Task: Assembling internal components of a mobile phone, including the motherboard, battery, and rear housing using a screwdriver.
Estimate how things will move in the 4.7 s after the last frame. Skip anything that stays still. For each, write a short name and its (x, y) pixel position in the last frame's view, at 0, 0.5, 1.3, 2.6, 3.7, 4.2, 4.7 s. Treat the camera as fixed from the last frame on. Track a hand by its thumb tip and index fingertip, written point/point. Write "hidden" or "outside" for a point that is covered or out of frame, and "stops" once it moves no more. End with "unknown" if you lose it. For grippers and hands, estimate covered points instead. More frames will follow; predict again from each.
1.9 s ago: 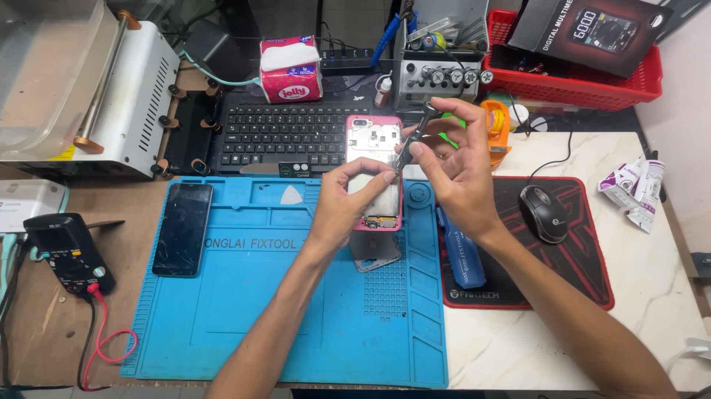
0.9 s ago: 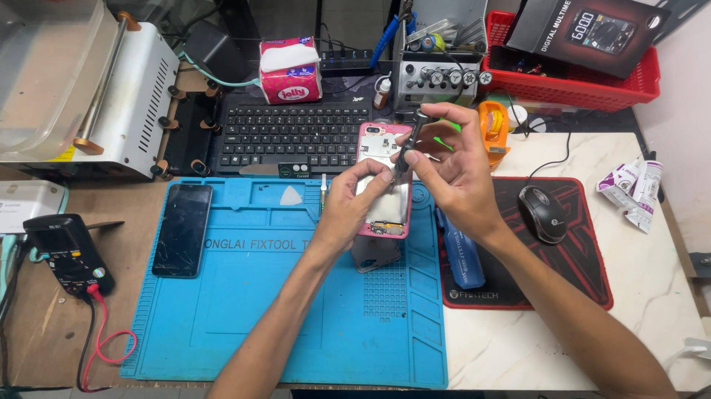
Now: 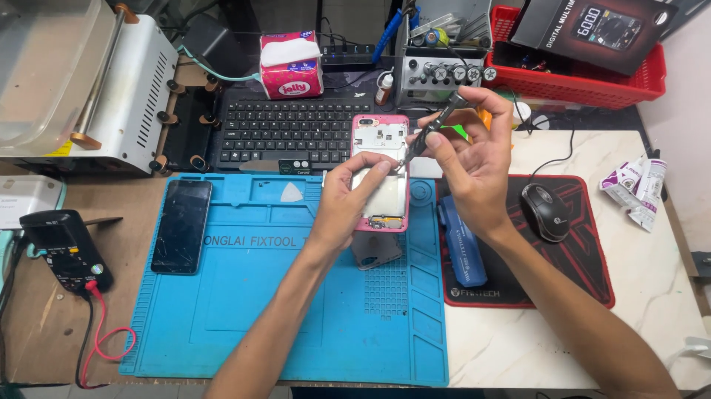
opened pink phone: (380, 173) (371, 169) (376, 171) (381, 172) (378, 211) (383, 217) (385, 220)
black precision screwdriver: (430, 130) (412, 146) (443, 140) (439, 142) (440, 149) (419, 158) (418, 161)
left hand: (391, 166)/(397, 166) (389, 166)/(392, 162) (380, 161)/(387, 166) (382, 158)/(385, 149) (397, 172)/(395, 173) (414, 176)/(401, 176) (408, 179)/(398, 177)
right hand: (436, 134)/(468, 89) (407, 161)/(432, 123) (438, 149)/(489, 128) (434, 149)/(491, 122) (435, 164)/(477, 148) (408, 169)/(441, 151) (398, 180)/(437, 156)

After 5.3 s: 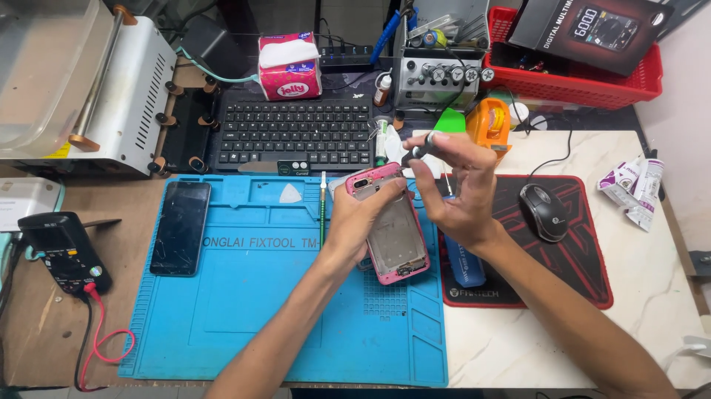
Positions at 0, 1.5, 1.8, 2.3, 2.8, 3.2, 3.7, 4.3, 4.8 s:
black precision screwdriver: (418, 152) (408, 140) (430, 123) (419, 133) (415, 136) (407, 140) (449, 118) (433, 134) (440, 137)
left hand: (413, 178)/(402, 173) (388, 186)/(370, 171) (390, 186)/(397, 168) (398, 175)/(398, 168) (395, 171)/(397, 170) (393, 173)/(396, 175) (390, 167)/(392, 171) stops
right hand: (409, 162)/(436, 138) (410, 151)/(424, 114) (439, 123)/(462, 86) (428, 132)/(445, 90) (418, 142)/(439, 88) (411, 151)/(426, 96) (440, 132)/(485, 95) (425, 148)/(466, 116) (423, 148)/(481, 123)

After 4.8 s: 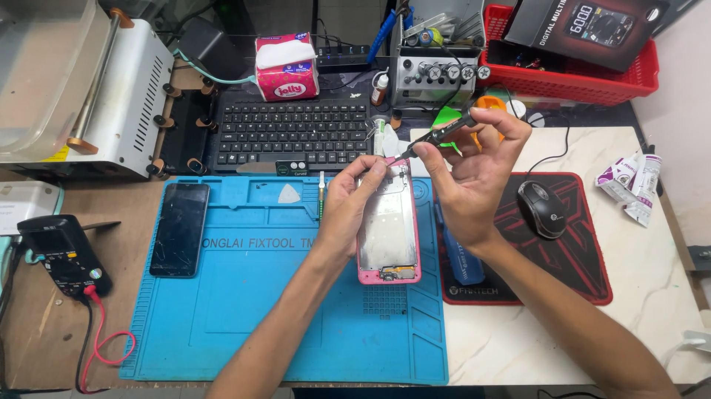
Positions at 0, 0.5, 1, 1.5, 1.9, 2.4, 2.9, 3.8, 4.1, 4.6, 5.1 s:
black precision screwdriver: (435, 135) (432, 135) (434, 140) (407, 150) (405, 150) (405, 150) (405, 150) (408, 149) (406, 161) (409, 156) (406, 152)
left hand: (384, 165)/(388, 172) (381, 163)/(386, 170) (379, 162)/(383, 171) (369, 171)/(369, 140) stops
right hand: (419, 146)/(476, 120) (421, 146)/(471, 121) (416, 153)/(469, 126) (404, 164)/(428, 122) (403, 162)/(418, 131) (403, 164)/(417, 131) (402, 164)/(417, 133) (403, 162)/(420, 129) (398, 173)/(425, 145) (404, 168)/(426, 139) (403, 165)/(420, 133)

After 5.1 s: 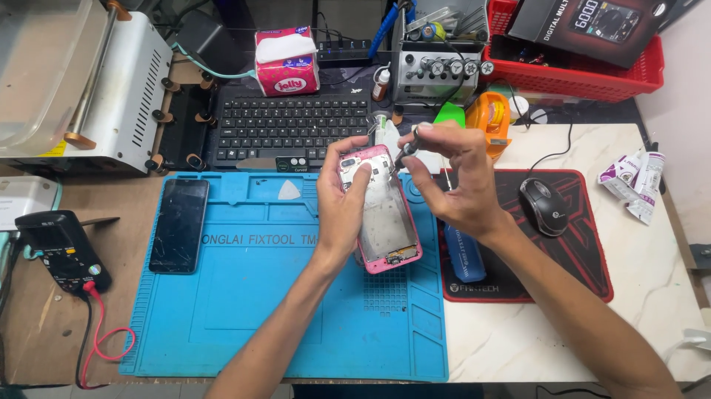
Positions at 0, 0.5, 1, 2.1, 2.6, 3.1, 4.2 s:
left hand: (367, 166)/(365, 135) (365, 166)/(365, 136) (368, 167)/(369, 140) (369, 161)/(379, 146) (371, 165)/(382, 151) stops
right hand: (405, 161)/(423, 129) (407, 155)/(424, 120) (394, 169)/(406, 140) (401, 163)/(417, 125) (391, 161)/(407, 117) (400, 154)/(411, 112) (393, 160)/(409, 123)

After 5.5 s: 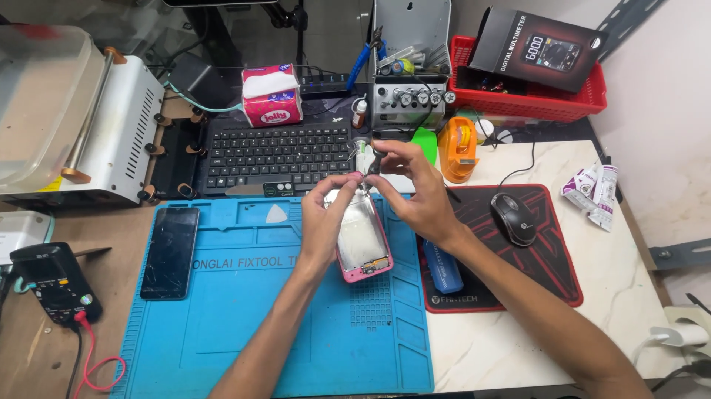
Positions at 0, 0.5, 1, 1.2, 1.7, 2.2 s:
left hand: (356, 182)/(364, 177) (358, 182)/(365, 176) (360, 182)/(367, 177) (370, 185)/(371, 177) stops
right hand: (374, 177)/(381, 140) (372, 177)/(377, 141) (394, 159)/(401, 113) (389, 160)/(397, 114) (388, 161)/(397, 115) (388, 166)/(397, 125)

